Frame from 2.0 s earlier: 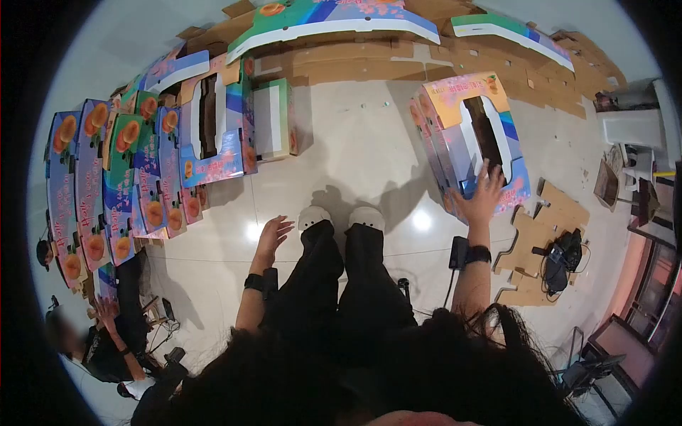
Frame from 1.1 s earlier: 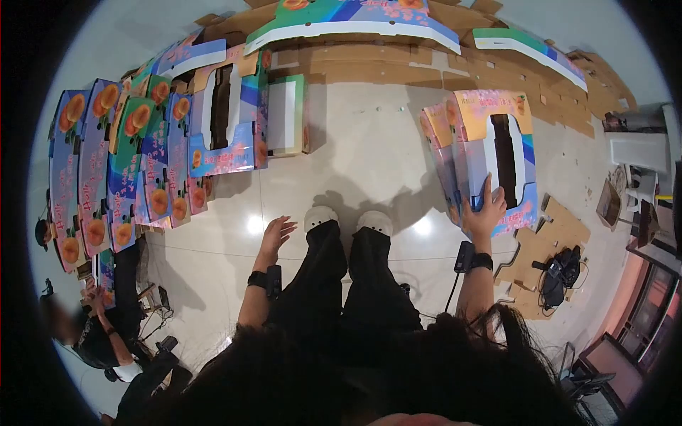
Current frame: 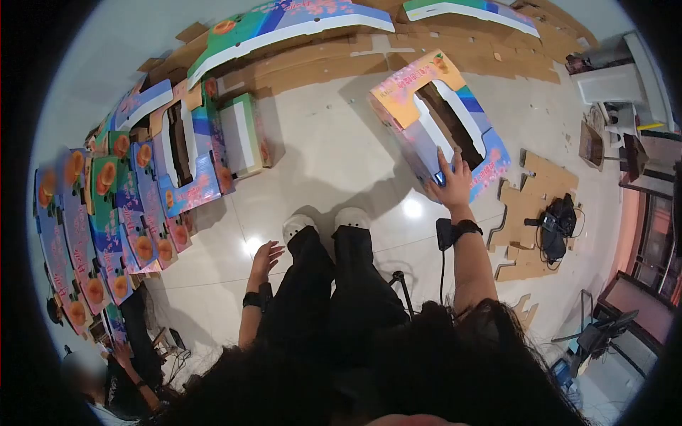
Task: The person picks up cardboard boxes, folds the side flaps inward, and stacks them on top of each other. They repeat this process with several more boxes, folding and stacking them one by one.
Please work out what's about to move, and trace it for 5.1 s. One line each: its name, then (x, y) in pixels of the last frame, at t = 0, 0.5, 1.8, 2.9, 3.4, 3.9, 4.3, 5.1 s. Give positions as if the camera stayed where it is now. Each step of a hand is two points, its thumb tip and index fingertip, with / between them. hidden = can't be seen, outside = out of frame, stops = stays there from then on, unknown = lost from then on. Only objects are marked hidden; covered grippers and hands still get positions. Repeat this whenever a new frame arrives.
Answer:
blue and pink peach box: (443, 126) (458, 134) (433, 158) stops
left hand: (269, 241)/(278, 242) (263, 242)/(269, 241) (213, 202)/(221, 201) outside outside (150, 405)/(153, 404) (155, 381)/(153, 377) (241, 257)/(238, 263)
right hand: (433, 181)/(440, 151) (433, 178)/(449, 151) (395, 199)/(420, 174) (423, 240)/(422, 231) (407, 256)/(406, 246) (433, 256)/(431, 248) (422, 254)/(423, 245) (398, 281)/(393, 269)

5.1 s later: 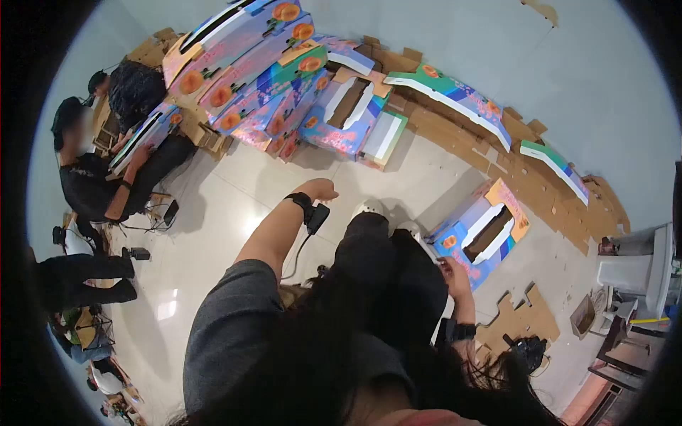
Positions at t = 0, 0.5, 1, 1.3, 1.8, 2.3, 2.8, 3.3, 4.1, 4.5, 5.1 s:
blue and pink peach box: (345, 110) (345, 110) (352, 123) (348, 143) (381, 148) (466, 163) (517, 233) (499, 239) stops
khaki folding stool: (274, 300) (274, 300) (274, 300) (274, 300) (274, 300) (274, 300) (274, 300) (274, 300) (274, 300) (343, 318) (293, 281)
left hand: (340, 195)/(327, 198) (342, 141)/(343, 151) (347, 156)/(352, 159) (335, 161)/(349, 167) (369, 183)/(390, 187) (450, 230)/(424, 203) (411, 293)/(424, 254) (441, 282)/(434, 262) (292, 217)/(284, 206) (275, 269)/(275, 267) (273, 236)/(272, 237)
right hand: (440, 271)/(440, 263) (439, 292)/(439, 287) (439, 277)/(440, 274) (439, 255)/(439, 254) (438, 211)/(441, 201) (484, 211)/(465, 197) (520, 261)/(513, 255) (499, 275)/(508, 279) (452, 326)/(448, 329) (426, 329)/(421, 329) (424, 294)/(417, 299)

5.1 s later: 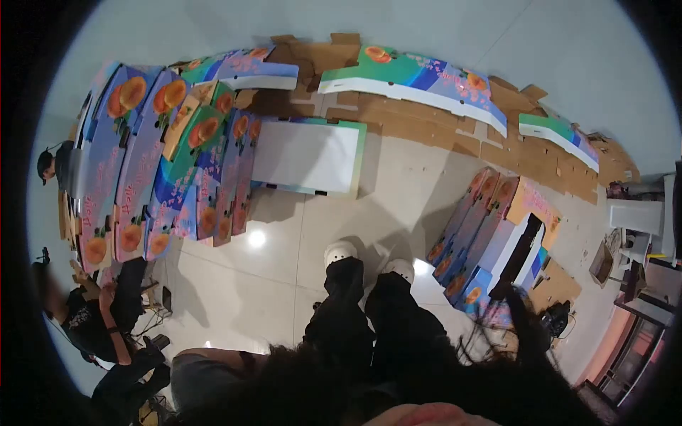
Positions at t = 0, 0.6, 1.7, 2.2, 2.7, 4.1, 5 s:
blue and pink peach box: (107, 160) (107, 160) (107, 160) (107, 160) (107, 160) (94, 230) (532, 296)
khaki folding stool: (294, 403) (234, 374) stops
left hand: (267, 327)/(267, 324) (241, 310)/(249, 304) (256, 311)/(255, 302) (254, 245)/(254, 237) (76, 286)/(77, 281) (83, 354)/(91, 327) (421, 348)/(418, 304)
right hand: (438, 346)/(431, 347) (422, 362)/(414, 363) (411, 381)/(410, 371) (397, 382)/(394, 373) (441, 357)/(441, 348) (458, 410)/(449, 390) (541, 364)/(538, 344)

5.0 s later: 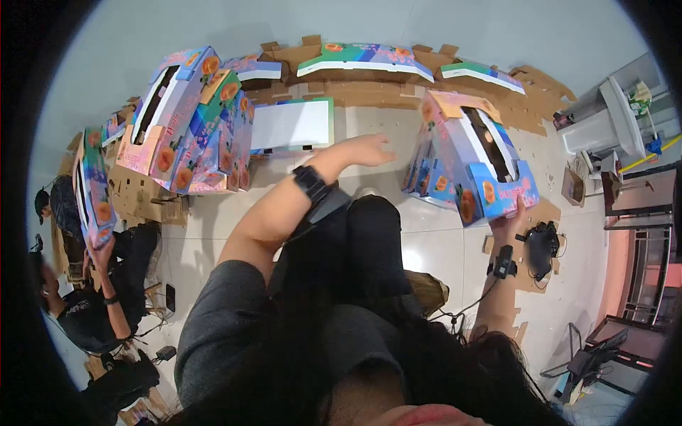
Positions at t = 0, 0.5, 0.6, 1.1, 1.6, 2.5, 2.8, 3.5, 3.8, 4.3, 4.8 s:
left hand: (397, 156)/(386, 140) (421, 211)/(416, 205) (421, 211)/(418, 207) (421, 219)/(421, 211) (435, 227)/(431, 219) (430, 212)/(427, 206) (431, 210)/(429, 206) (404, 188)/(403, 185) (404, 171)/(399, 169) (429, 211)/(426, 206) (422, 168)/(418, 162)
right hand: (520, 198)/(509, 189) (487, 197)/(478, 201) (487, 195)/(476, 196) (485, 192)/(470, 193) (473, 182)/(496, 179) (450, 153)/(471, 137) (446, 152)/(467, 134) (489, 240)/(485, 241) (496, 219)/(490, 214) (485, 211)/(481, 210) (495, 214)/(495, 215)

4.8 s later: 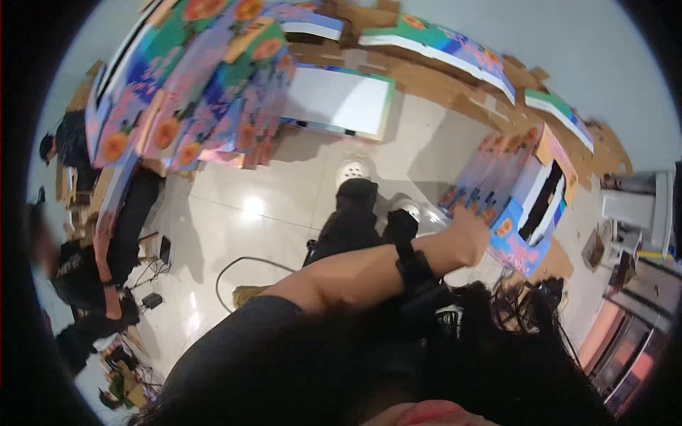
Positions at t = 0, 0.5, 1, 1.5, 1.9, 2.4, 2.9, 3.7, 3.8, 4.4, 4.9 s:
peach box with green side: (144, 69) (144, 69) (144, 69) (131, 71) (180, 27) (446, 162) (496, 156) (494, 138) (489, 133) (484, 133) (499, 153)
peach box with white bottom: (337, 101) (337, 101) (337, 101) (337, 101) (337, 101) (337, 101) (337, 101) (337, 101) (338, 103) (348, 98) (361, 139)
left hand: (485, 237)/(483, 225) (224, 162)/(224, 157) (86, 151)/(108, 150) (70, 158)/(94, 141) (73, 228)/(86, 197) (284, 249)/(309, 209) (357, 149)/(366, 151) (338, 123)/(340, 135) (341, 123)/(342, 135) (350, 119)/(357, 132) (360, 163)/(349, 164)
right hand: (523, 276)/(522, 274) (556, 253)/(566, 244) (435, 276)/(433, 262) (450, 301)/(452, 292) (466, 344)/(488, 264) (575, 292)/(554, 251) (562, 272)/(557, 250) (542, 216)/(543, 201) (538, 207)/(538, 192) (532, 201)/(531, 187) (540, 239)/(540, 221)

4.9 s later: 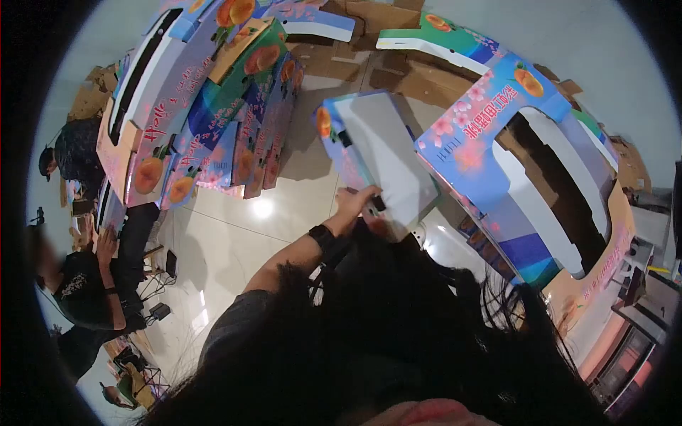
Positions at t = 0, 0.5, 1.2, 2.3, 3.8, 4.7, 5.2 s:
peach box with green side: (533, 186) (552, 186) (549, 184) (409, 159) (416, 155) (449, 127) (436, 141)
peach box with white bottom: (378, 160) (406, 148) (402, 153) hidden hidden hidden hidden
left hand: (377, 190)/(365, 189) (387, 182)/(381, 144) (376, 192)/(391, 169) (333, 141)/(334, 141) (347, 120)/(353, 128) (402, 126)/(393, 119) (381, 130)/(381, 133)
right hand: (568, 293)/(569, 268) (567, 315)/(568, 294) (566, 307)/(567, 287) (443, 219)/(447, 213) (443, 213)/(437, 208) (496, 161)/(506, 173) (498, 178)/(487, 172)

